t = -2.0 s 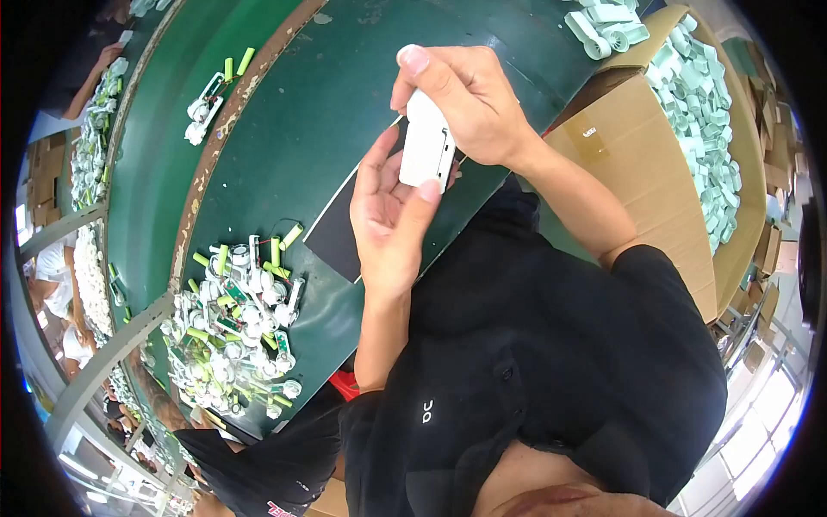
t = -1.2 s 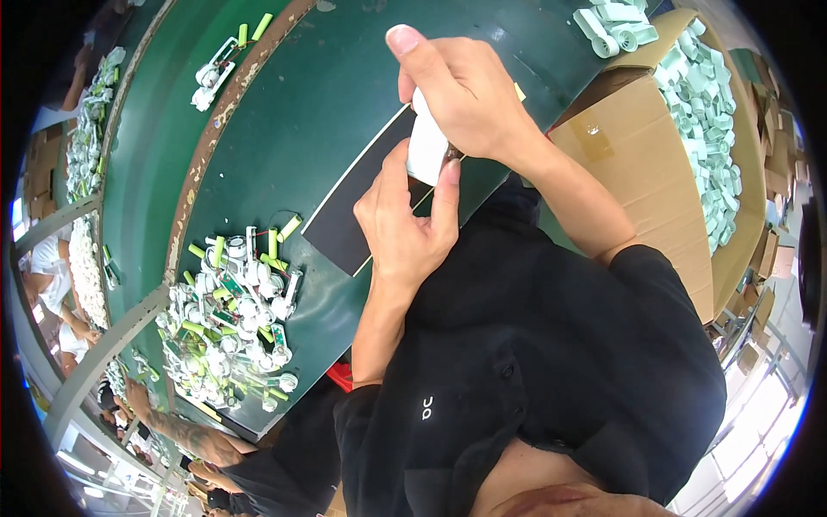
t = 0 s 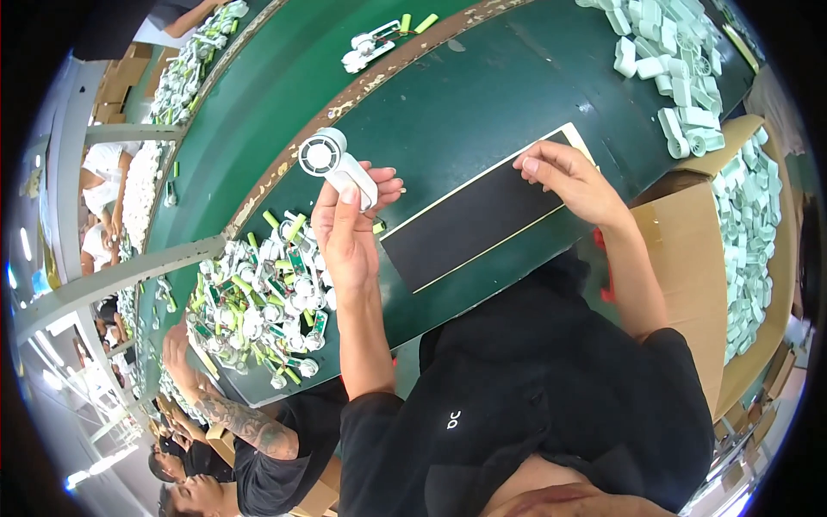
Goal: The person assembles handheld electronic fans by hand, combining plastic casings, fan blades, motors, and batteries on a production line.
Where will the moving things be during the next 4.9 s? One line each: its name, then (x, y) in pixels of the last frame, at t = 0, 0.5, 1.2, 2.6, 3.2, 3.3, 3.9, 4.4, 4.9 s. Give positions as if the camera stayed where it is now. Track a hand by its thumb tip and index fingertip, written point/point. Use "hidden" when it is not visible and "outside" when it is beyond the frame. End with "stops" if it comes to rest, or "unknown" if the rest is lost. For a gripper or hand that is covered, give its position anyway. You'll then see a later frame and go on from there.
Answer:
assembled mint handheld fan: (339, 168) (302, 152) hidden (283, 71) stops
mint plastic fan casing: hidden hidden hidden outside (401, 217) (415, 210) (475, 176) (510, 206) (505, 203)
fan motor assembly with wired green battery: hidden hidden (334, 267) (449, 163) (501, 138) (509, 138) (564, 203) (539, 163) (543, 161)
left hand: (348, 185)/(365, 162) (316, 157)/(333, 153) (248, 83)/(232, 99) outside (352, 196)/(403, 180) (367, 197)/(414, 181) (421, 156)/(477, 151) (482, 181)/(530, 175) (504, 227)/(518, 165)
right hand: (525, 162)/(523, 172) (508, 178)/(507, 181) (353, 282)/(336, 271) (457, 186)/(467, 163) (507, 156)/(509, 136) (518, 157)/(518, 140) (590, 194)/(563, 169) (555, 149)/(540, 150) (557, 145)/(547, 143)

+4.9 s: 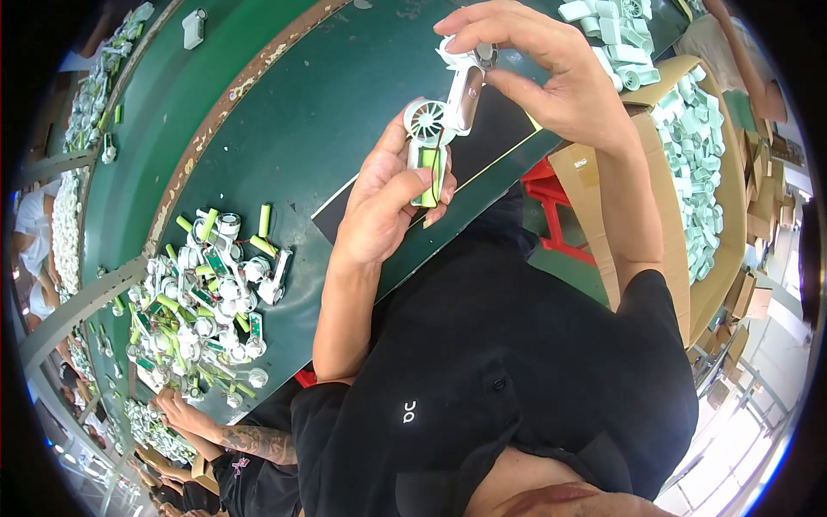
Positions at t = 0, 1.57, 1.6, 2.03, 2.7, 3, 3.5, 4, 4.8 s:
mint plastic fan casing: (426, 147) (417, 140) (411, 140) (401, 139) (425, 162) (422, 158) (416, 148) (432, 140) (418, 138)
fan motor assembly with wired green battery: (465, 85) (448, 87) (442, 91) (426, 103) (437, 132) (437, 134) (436, 130) (451, 106) hidden
black adhesive foam pad: hidden hidden hidden hidden hidden (502, 92) (526, 80) (452, 170) (442, 171)
left hand: (430, 173)/(436, 107) (420, 161)/(388, 92) (421, 160)/(385, 92) (409, 152)/(383, 96) (435, 187)/(398, 124) (430, 180)/(393, 125) (428, 173)/(390, 118) (441, 174)/(394, 101) (448, 176)/(391, 104)
right hand: (479, 70)/(469, 60) (476, 92)/(451, 55) (476, 93)/(453, 55) (531, 127)/(526, 109) (498, 98)/(498, 81) (503, 97)/(509, 84) (530, 86)/(536, 82) (482, 166)/(484, 159) (470, 157)/(475, 153)

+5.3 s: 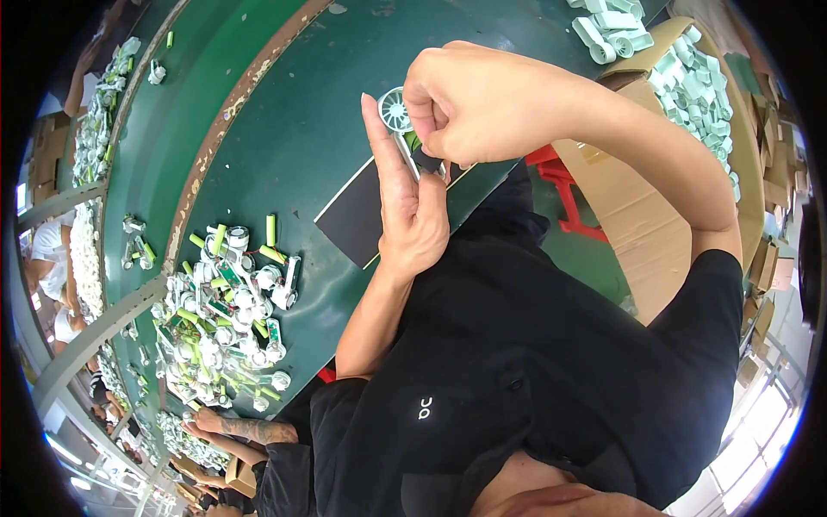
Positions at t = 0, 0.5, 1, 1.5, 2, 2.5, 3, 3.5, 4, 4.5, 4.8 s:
mint plastic fan casing: (404, 131) (392, 128) (379, 122) (389, 125) (383, 124) (400, 126) (393, 119) (377, 122) (403, 119) stops
fan motor assembly with wired green battery: hidden hidden hidden hidden (409, 105) (438, 121) (434, 116) (422, 122) (442, 115) (455, 113) (445, 116)
black adhesive foam pad: (426, 159) (416, 160) (407, 154) (399, 148) (391, 143) (408, 145) (396, 136) (401, 136) (406, 136) (409, 136) hidden
left hand: (429, 169)/(360, 103) (426, 172)/(366, 109) (411, 162)/(358, 116) (421, 147)/(366, 100) (400, 159)/(345, 96) (409, 149)/(353, 96) (401, 139)/(387, 95) (376, 134)/(395, 112) (404, 133)/(417, 104) (405, 147)/(376, 97) (405, 145)/(388, 92)
right hand: (447, 140)/(451, 139) (432, 134)/(437, 135) (415, 140)/(413, 143) (421, 137)/(427, 136) (446, 106)/outside (436, 179)/(400, 70) (427, 175)/(395, 73) (440, 177)/(418, 69) (457, 88)/(427, 100) (474, 124)/(450, 52) (455, 124)/(453, 85)

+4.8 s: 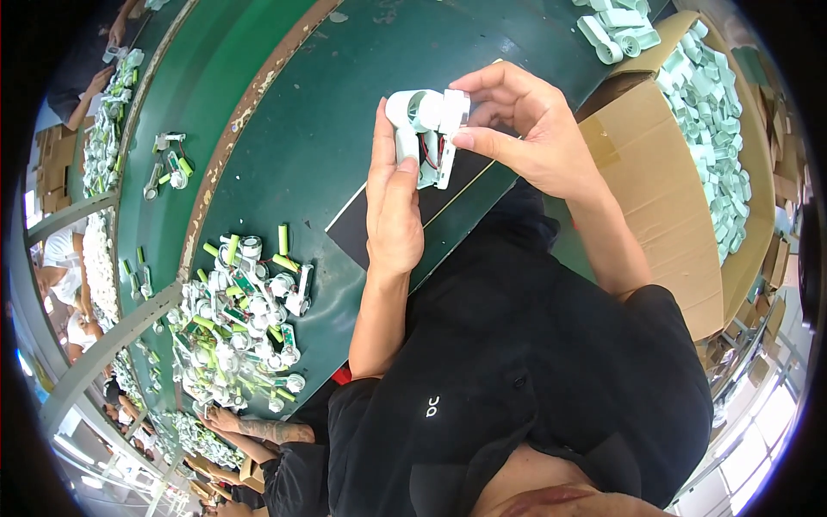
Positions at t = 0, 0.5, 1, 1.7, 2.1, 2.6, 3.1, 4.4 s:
mint plastic fan casing: (410, 132) (404, 132) (404, 133) (426, 141) (453, 149) (438, 139) (375, 134) (442, 145)
fan motor assembly with wired green battery: (448, 129) (442, 127) (447, 140) (467, 148) (481, 165) (445, 133) (343, 126) (450, 153)
left hand: (410, 159)/(392, 104) (419, 150)/(384, 98) (437, 157)/(389, 94) (457, 166)/(413, 98) (487, 185)/(449, 136) (453, 161)/(452, 135) (342, 159)/(396, 125) (455, 172)/(437, 135)
right hand: (458, 138)/(456, 97) (452, 129)/(445, 94) (455, 126)/(443, 97) (456, 118)/(446, 88) (468, 58)/(460, 102) (437, 54)/(447, 84) (497, 87)/(484, 107) (424, 75)/(418, 108)

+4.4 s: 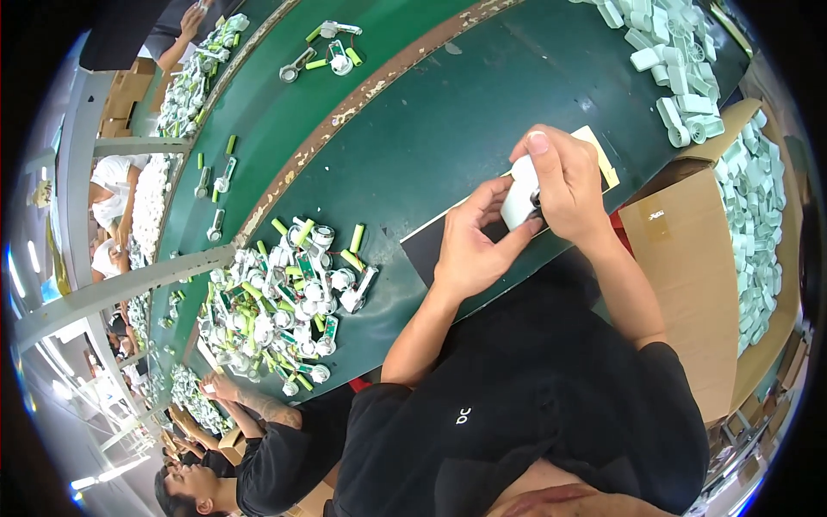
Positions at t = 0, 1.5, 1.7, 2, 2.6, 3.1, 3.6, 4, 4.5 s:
mint plastic fan casing: (521, 193) (265, 62) hidden hidden hidden (316, 27) stops
fan motor assembly with wired green battery: hidden hidden hidden (309, 242) (319, 248) (484, 117) (506, 114) (551, 169) (543, 139)
mint plastic fan casing: hidden hidden hidden hidden hidden hidden hidden (676, 104) (539, 31)
left hand: (534, 221)/(526, 184) (280, 64)/(258, 81) (259, 54)/(233, 70) (237, 83)/(222, 83) (253, 265)/(237, 257) (349, 217)/(334, 199) (527, 77)/(524, 54) (651, 117)/(667, 113) (534, 47)/(541, 30)
right hand: (536, 133)/(519, 157) (536, 185)/(540, 186) (485, 197)/(489, 195) (403, 247)/(399, 236) (345, 212)/(337, 208) (516, 169)/(522, 144) (507, 112)/(523, 98) (535, 167)/(549, 134) (549, 157)/(553, 130)

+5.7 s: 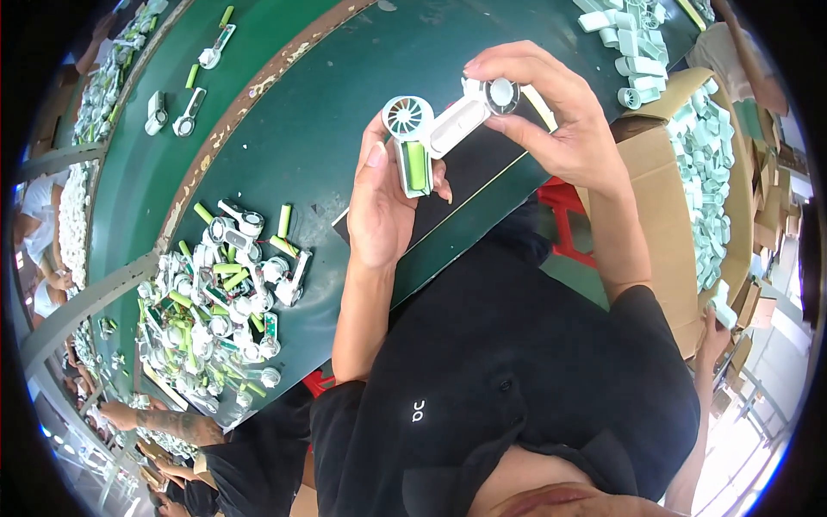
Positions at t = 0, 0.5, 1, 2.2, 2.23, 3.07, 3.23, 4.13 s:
fan motor assembly with wired green battery: (470, 114) (457, 119) (444, 119) (448, 148) (447, 148) hidden hidden (455, 126)
mint plastic fan casing: (411, 143) (399, 144) (405, 150) (427, 167) (427, 167) (436, 157) (433, 153) (429, 143)
black adhesive foam pad: hidden hidden hidden (519, 105) (520, 105) (460, 184) (453, 180) (443, 166)
left hand: (372, 143)/(404, 103) (406, 151)/(384, 104) (414, 171)/(397, 111) (436, 180)/(399, 135) (437, 179)/(400, 134) (451, 192)/(403, 122) (449, 191)/(394, 121) (442, 177)/(396, 118)
right hand: (496, 117)/(473, 76) (490, 123)/(468, 82) (508, 97)/(497, 55) (528, 108)/(534, 102) (530, 110)/(536, 105) (482, 170)/(482, 168) (476, 173)/(473, 170) (453, 171)/(459, 163)

